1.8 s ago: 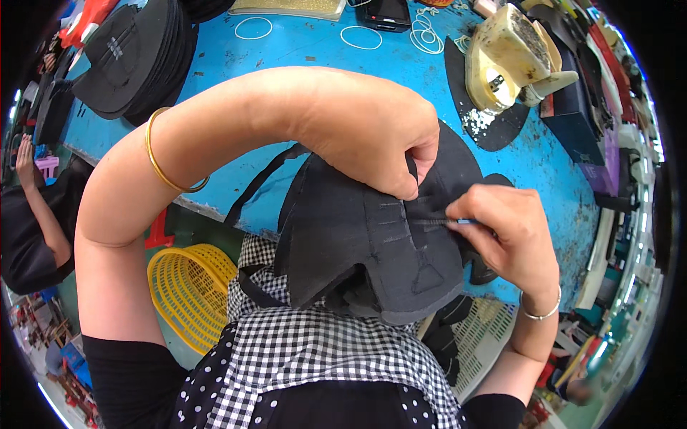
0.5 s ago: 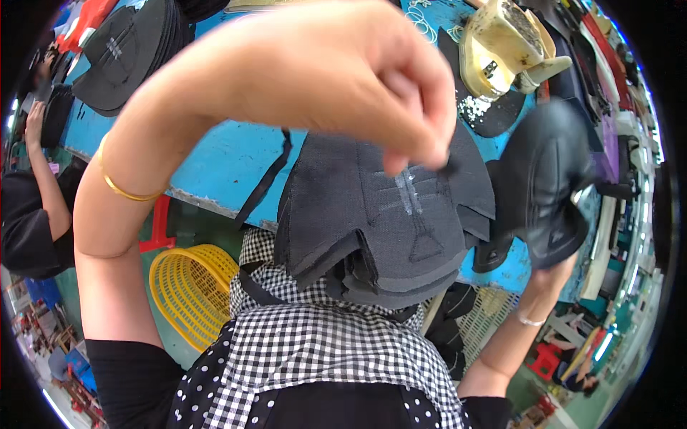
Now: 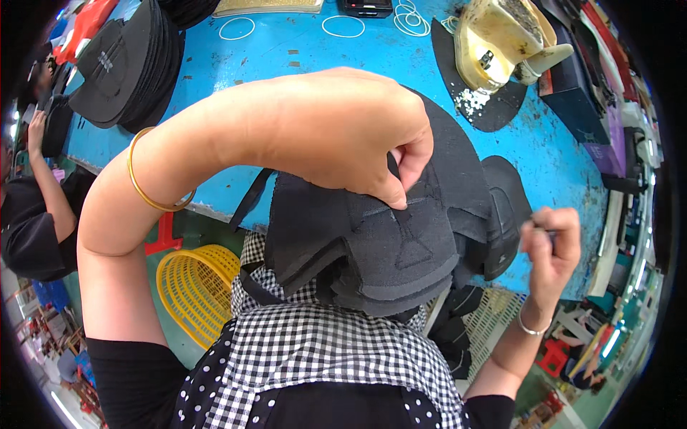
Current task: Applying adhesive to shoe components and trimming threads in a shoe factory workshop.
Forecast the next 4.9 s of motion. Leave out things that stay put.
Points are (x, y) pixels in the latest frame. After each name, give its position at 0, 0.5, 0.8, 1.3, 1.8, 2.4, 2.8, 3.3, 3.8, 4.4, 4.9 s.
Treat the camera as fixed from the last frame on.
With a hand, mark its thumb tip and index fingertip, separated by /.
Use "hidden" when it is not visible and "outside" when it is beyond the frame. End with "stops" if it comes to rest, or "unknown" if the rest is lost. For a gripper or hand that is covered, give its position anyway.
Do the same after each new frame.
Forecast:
blue-handled thread snips: (540, 226) (439, 209) (453, 167) (406, 206) (444, 166) (553, 247) (531, 225) (455, 211) (431, 164) (348, 222) (344, 197)
long black webbing strap: (255, 191) (256, 180) (257, 180) (255, 167) (239, 154) (265, 181) (268, 185) (264, 183) (265, 185) (242, 140) (248, 152)
black fabric shoe upper: (381, 206) (381, 206) (381, 206) (381, 206) (350, 188) (508, 220) (511, 189) stops
black fabric shoe upper: hidden hidden hidden hidden hidden (379, 200) (379, 200) (379, 200) (379, 200) (379, 200) (341, 186)
left hand: (392, 188)/(388, 165) (376, 165)/(373, 153) (370, 157)/(368, 142) (392, 105)/(387, 101) outside (399, 193)/(393, 180) (395, 191)/(397, 178) (388, 164)/(378, 148) (378, 157)/(378, 142) (388, 5)/(394, 17) unknown
right hand: (524, 231)/(533, 225) (446, 212)/(453, 200) (447, 181)/(458, 163) (437, 206)/(421, 179) (416, 184)/(414, 161) (554, 247)/(545, 244) (512, 227)/(519, 215) (453, 218)/(458, 205) (434, 179)/(450, 156) (386, 228)/(394, 186) (372, 214)/(395, 190)

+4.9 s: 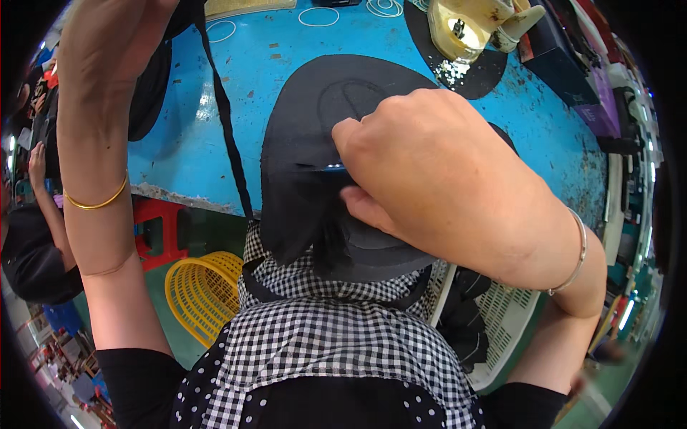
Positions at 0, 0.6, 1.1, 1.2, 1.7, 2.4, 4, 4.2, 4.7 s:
blue-handled thread snips: (330, 168) (540, 216) (457, 196) (420, 184) (408, 142) (330, 193) (431, 195) (425, 172) (454, 189)
long black webbing strap: (227, 123) (252, 167) (250, 179) (249, 176) (254, 165) (239, 140) (257, 185) (257, 185) (248, 201)
black fabric shoe upper: (327, 161) (513, 186) (468, 119) (468, 119) (468, 119) (468, 119) hidden hidden hidden
right hand: (360, 183)/(378, 155) (550, 216)/(543, 207) (455, 196)/(455, 180) (432, 191)/(433, 175) (418, 152)/(424, 133) (378, 184)/(354, 145) (433, 200)/(438, 187) (427, 178)/(434, 161) (439, 200)/(443, 181)

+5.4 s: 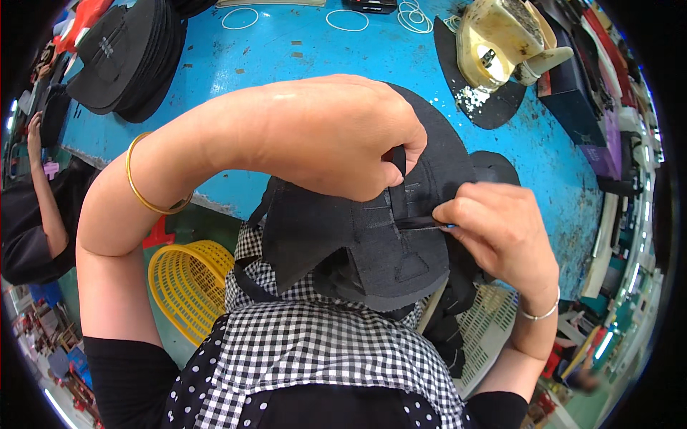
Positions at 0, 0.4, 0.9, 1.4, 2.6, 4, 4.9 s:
blue-handled thread snips: (438, 225) (435, 209) (420, 169) (353, 217) (555, 235) (448, 171) (497, 161)
long black webbing strap: (263, 206) (261, 208) (262, 202) (242, 125) (230, 138) (262, 137) (259, 105)
black fabric shoe upper: hidden hidden hidden hidden (361, 185) (361, 185) (421, 137)
left hand: (381, 170)/(389, 160) (370, 166)/(379, 159) (376, 158)/(386, 147) outside/(424, 8) (381, 174)/(383, 156) (380, 153)/(382, 146) outside/(435, 6)
right hand: (451, 228)/(455, 219) (445, 210)/(448, 199) (428, 185)/(444, 164) (374, 246)/(390, 203) (554, 233)/(548, 229) (433, 187)/(451, 167) (470, 177)/(476, 152)

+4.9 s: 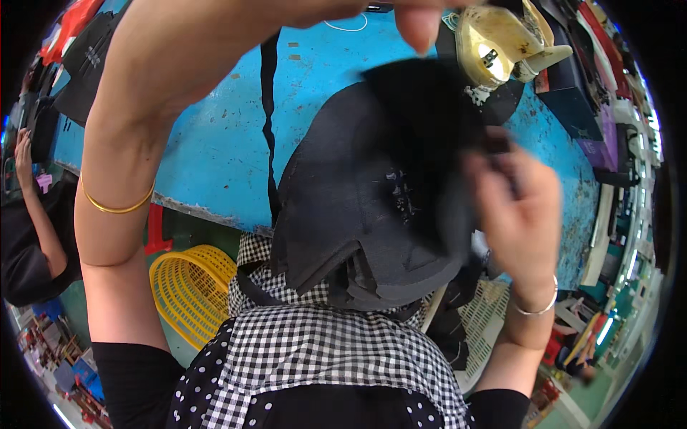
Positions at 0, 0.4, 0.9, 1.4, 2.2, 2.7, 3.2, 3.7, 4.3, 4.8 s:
blue-handled thread snips: (502, 166) (556, 229) (442, 230) (453, 185) (347, 235) (411, 236) (464, 236) (431, 195) (461, 183) (436, 185)
long black webbing strap: (268, 123) (269, 177) (282, 169) (279, 171) (251, 142) (272, 205) (277, 202) (277, 203) (278, 192) (262, 151)
black fabric shoe upper: (429, 145) (501, 201) (501, 201) (501, 201) (501, 201) hidden hidden hidden hidden hidden
black fabric shoe upper: (343, 198) (343, 198) (343, 198) (343, 198) (343, 198) (524, 210) (500, 177) stops
black fabric shoe upper: hidden hidden hidden hidden hidden (375, 210) (375, 210) (375, 210) (375, 210) (369, 193)
left hand: (458, 12)/(458, 18) (401, 203)/(399, 192) (382, 181)/(375, 153) (378, 167)/(378, 154) outside/(400, 12) (397, 208)/(394, 194) (396, 191)/(389, 168) (386, 174)/(382, 161) (374, 147)/(368, 133) (415, 15)/(418, 19)
right hand: (476, 182)/(482, 158) (557, 229)/(555, 220) (445, 236)/(452, 225) (445, 195)/(455, 172) (388, 239)/(385, 204) (553, 230)/(553, 214) (464, 235)/(473, 226) (438, 205)/(446, 190) (449, 195)/(455, 174) (442, 200)/(441, 172)

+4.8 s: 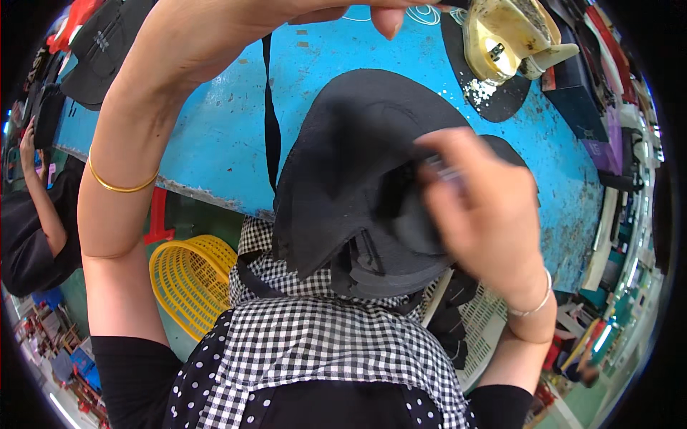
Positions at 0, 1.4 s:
long black webbing strap: (270, 123) (284, 172)
black fabric shoe upper: (376, 177) (491, 141)
left hand: outside/(428, 3) (390, 150)/(388, 139)
right hand: (449, 187)/(448, 159) (452, 186)/(459, 170)

